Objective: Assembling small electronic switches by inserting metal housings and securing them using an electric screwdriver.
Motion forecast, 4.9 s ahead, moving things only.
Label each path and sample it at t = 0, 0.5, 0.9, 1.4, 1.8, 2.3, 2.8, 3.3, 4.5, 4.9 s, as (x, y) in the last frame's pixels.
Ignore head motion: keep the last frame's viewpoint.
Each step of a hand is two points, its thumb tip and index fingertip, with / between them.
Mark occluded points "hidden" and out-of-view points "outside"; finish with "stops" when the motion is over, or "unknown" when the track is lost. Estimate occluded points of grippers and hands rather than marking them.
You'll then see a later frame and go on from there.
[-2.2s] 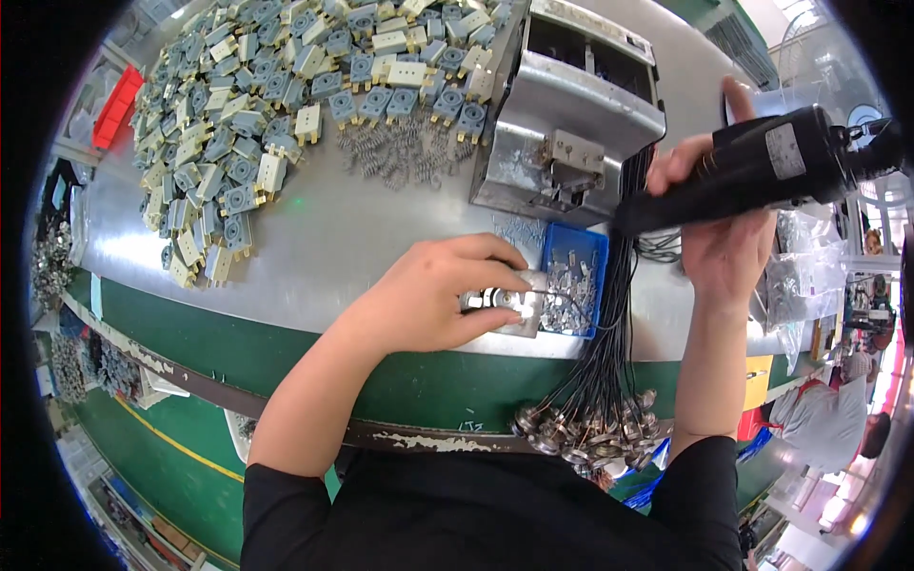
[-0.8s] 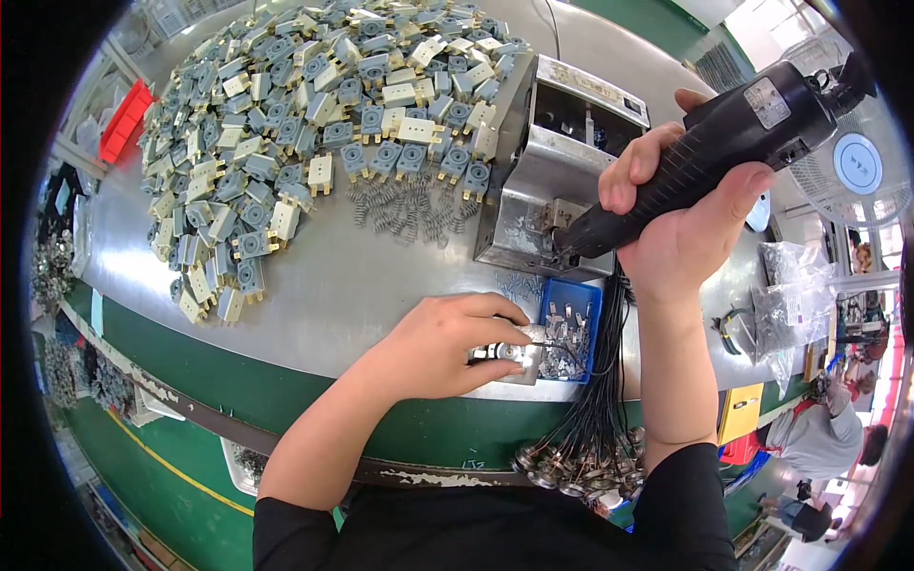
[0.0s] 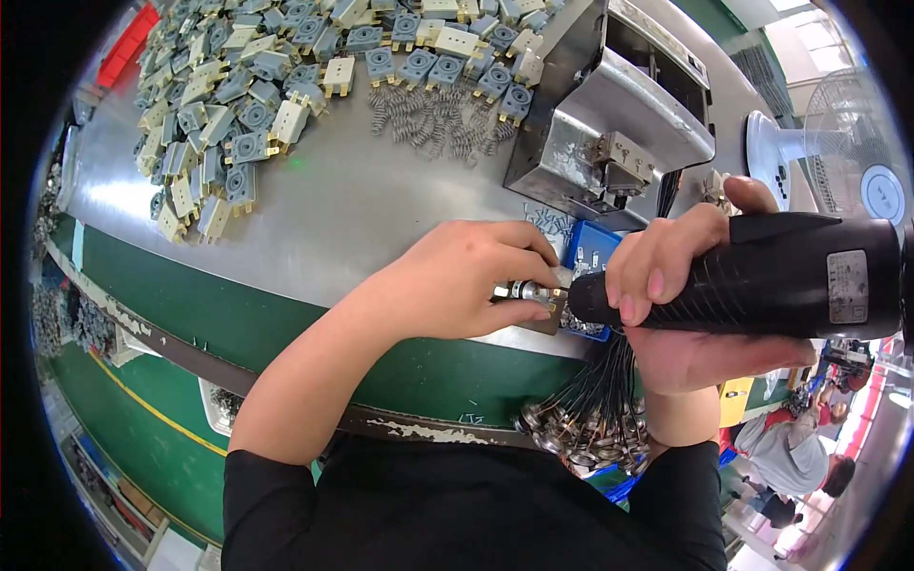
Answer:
black electric screwdriver: (750, 280) (737, 319) (734, 323) (812, 181) (791, 145) (794, 144) (727, 82) (727, 111) (786, 227) (722, 235)
left hand: (532, 314)/(546, 284) (537, 312)/(548, 284) (540, 311)/(547, 283) (524, 311)/(544, 281) (524, 312)/(542, 282) (525, 312)/(545, 281) (474, 266)/(494, 243) (511, 276)/(531, 253) (543, 312)/(548, 277) (541, 316)/(545, 279)
right hand: (816, 406)/(726, 143) (769, 450)/(713, 221) (805, 420)/(722, 167) (888, 256)/(806, 95) (861, 192)/(772, 71) (846, 162)/(752, 64) (708, 198)/(712, 98) (713, 224)/(712, 115) (866, 391)/(736, 76) (829, 357)/(666, 81)

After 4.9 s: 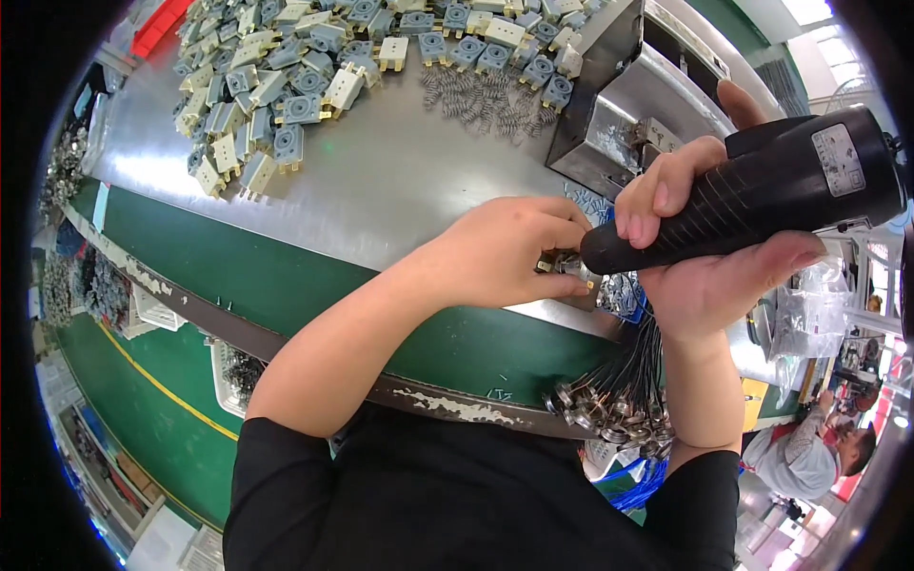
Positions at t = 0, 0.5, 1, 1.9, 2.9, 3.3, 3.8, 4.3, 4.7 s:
black electric screwdriver: (750, 193) (740, 225) (721, 228) (732, 240) (736, 250) (725, 259) (717, 261) (728, 256) (786, 259)
right hand: (848, 277)/(698, 72) (810, 335)/(665, 113) (795, 370)/(671, 139) (857, 333)/(686, 76) (837, 385)/(717, 110) (821, 406)/(712, 205) (838, 393)/(685, 130) (847, 387)/(710, 156) (900, 348)/(821, 126)

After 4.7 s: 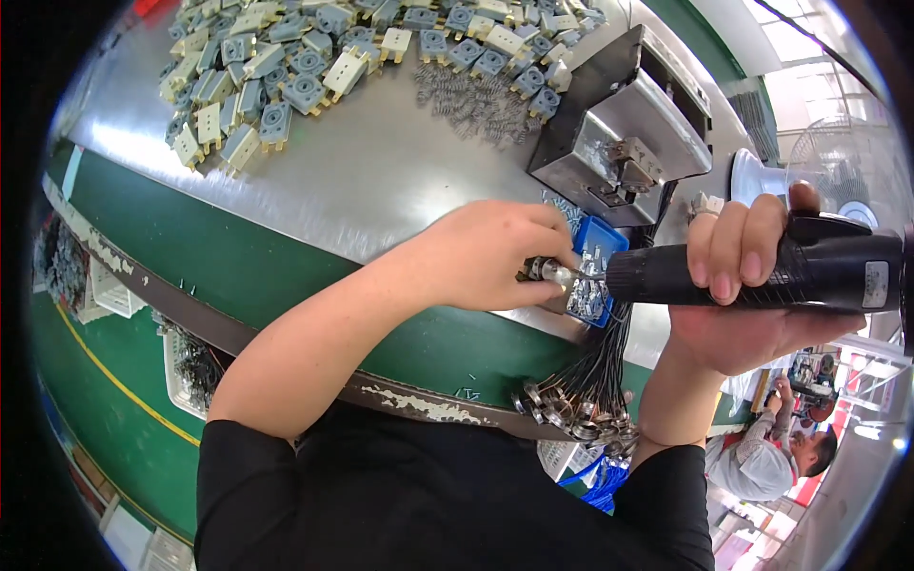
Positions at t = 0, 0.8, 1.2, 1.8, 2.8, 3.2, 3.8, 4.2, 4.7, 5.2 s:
black electric screwdriver: (757, 268) (767, 272) (776, 195) (754, 176) (757, 177) (757, 177) (747, 235) (727, 244) (726, 270) (723, 278)
left hand: (550, 298)/(558, 267) (558, 316)/(576, 267) (544, 295)/(556, 264) unknown
right hand: (861, 344)/(798, 160) (879, 329)/(822, 168) (868, 258)/(809, 130) (848, 228)/(774, 108) (853, 219)/(767, 102) (853, 224)/(759, 102) (860, 281)/(743, 87) (837, 299)/(702, 99) (816, 357)/(703, 165) (800, 370)/(692, 179)

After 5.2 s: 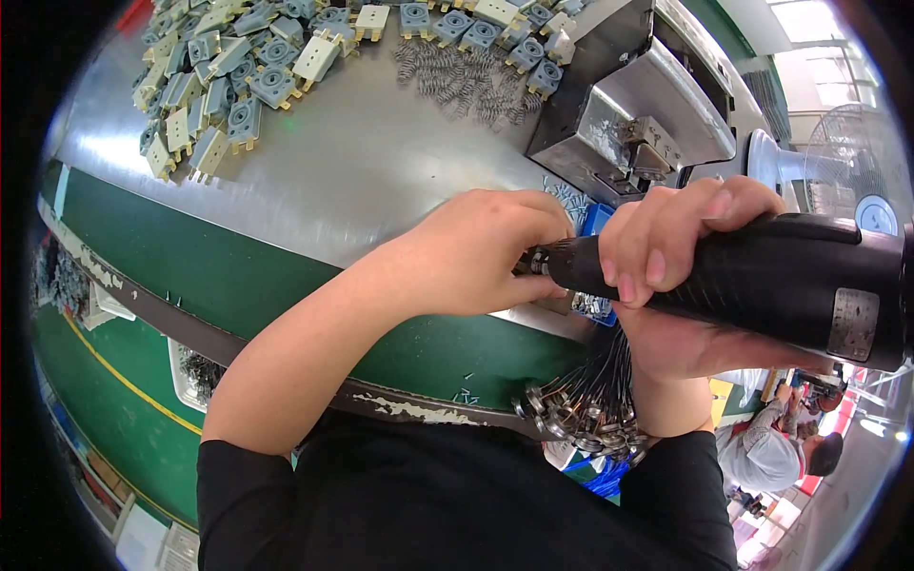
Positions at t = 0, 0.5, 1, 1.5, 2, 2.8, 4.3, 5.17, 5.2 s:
black electric screwdriver: (743, 278) (780, 188) (792, 193) stops
switch assembly with metal cap and black lead: (536, 263) (534, 265) (515, 283) (514, 248) (498, 235) (735, 202) (722, 217) stops
round metal capsule with black lead: hidden hidden hidden hidden hidden hidden (643, 399) (678, 389) (678, 381)
left hand: (551, 291)/(556, 253) (544, 292)/(566, 252) (530, 314)/(547, 288) (537, 283)/(556, 252) (524, 266)/(527, 243) (557, 403)/(590, 354) (545, 381)/(558, 364) (664, 435)/(726, 361) (665, 420)/(724, 350)
right hand: (826, 411)/(721, 172) (881, 278)/(760, 94) (665, 279)/(692, 233) (557, 301)/(578, 258) (559, 286)/(572, 260) (744, 203)/(760, 210) (637, 348)/(638, 360) (726, 312)/(696, 362) (726, 307)/(696, 355)

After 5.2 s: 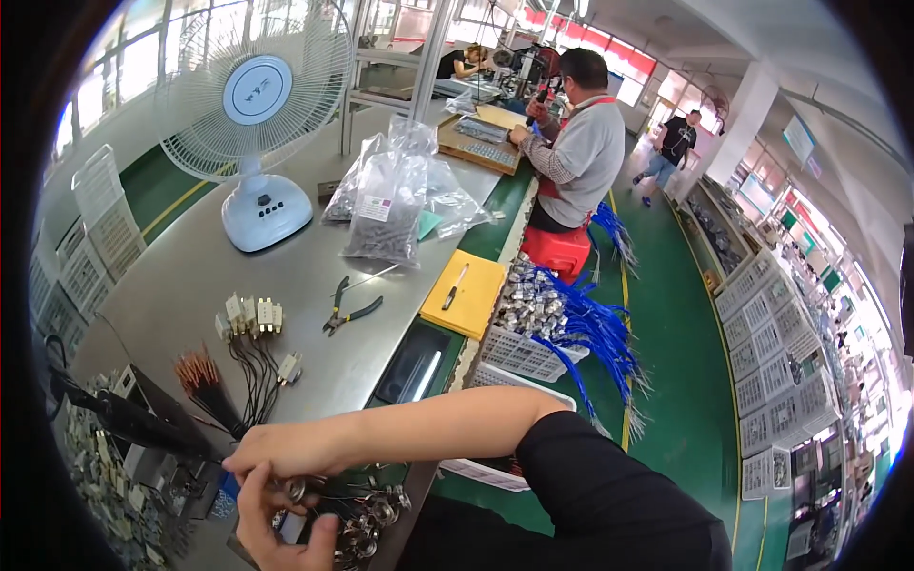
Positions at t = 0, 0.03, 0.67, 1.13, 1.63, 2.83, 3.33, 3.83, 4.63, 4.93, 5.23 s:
round metal capsule with black lead: (297, 490) (286, 494) (258, 558) outside (240, 540) (243, 557) (227, 533) (233, 530) (240, 540) (245, 547) (308, 512)
left hand: (323, 517)/(258, 463) (313, 512)/(251, 464) outside outside (246, 546)/(236, 520) (271, 554)/(236, 554) (240, 537)/(225, 536) (241, 530)/(235, 519) (250, 545)/(236, 533) (252, 563)/(233, 540) unknown
right hand: (230, 458)/(263, 487) (224, 461)/(257, 490) (249, 558)/(242, 543) (260, 567)/(253, 566) (243, 529)/(232, 524) (243, 540)/(233, 537) (240, 533)/(222, 529) (235, 517)/(220, 516) (252, 528)/(227, 531) (262, 518)/(221, 505) (284, 481)/(270, 470)

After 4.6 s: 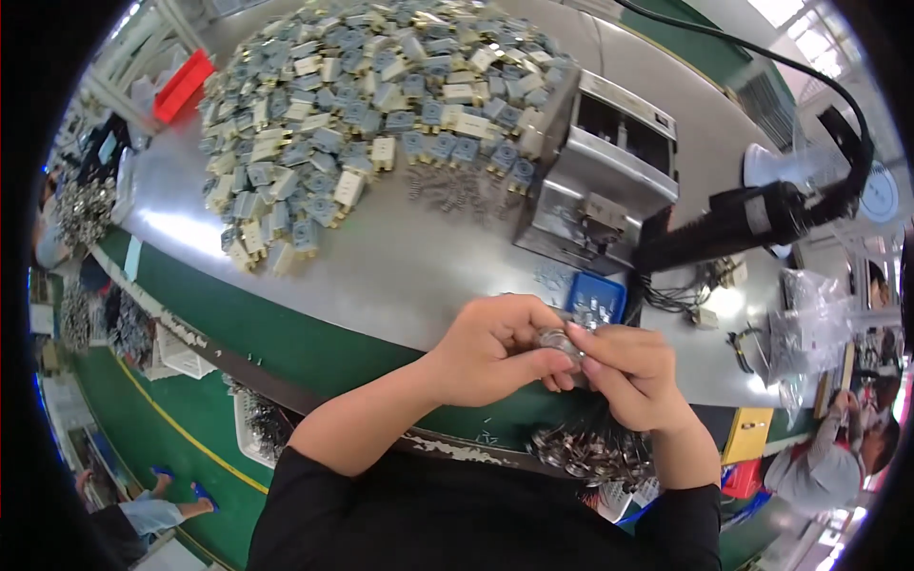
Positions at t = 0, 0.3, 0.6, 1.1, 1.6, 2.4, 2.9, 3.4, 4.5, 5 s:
round metal capsule with black lead: (557, 347) (549, 355) (575, 382) (605, 351) (640, 350) (642, 352) (665, 346) (635, 371) (538, 303) (532, 294)
cream and grey switch body: (280, 257) (280, 257) (289, 262) (321, 277) (510, 284) (542, 335) stops
small coil spring: hidden hidden hidden hidden hidden hidden (484, 230) (491, 250) (520, 290) hidden
left hand: (560, 365)/(568, 342) (549, 385)/(557, 341) (322, 264)/(297, 242) (324, 283)/(323, 259) (480, 283)/(495, 237) (527, 346)/(539, 328) (490, 254)/(492, 224) (498, 259)/(497, 242) (533, 320)/(536, 296) (519, 300)/(519, 288)
right hand: (589, 366)/(567, 330) (597, 369)/(591, 309) (607, 352)/(617, 335) (622, 335)/(624, 326) (635, 332)/(648, 328) (638, 340)/(634, 323) (641, 336)/(644, 329) (638, 366)/(634, 347) (545, 337)/(550, 309) (540, 317)/(544, 295)

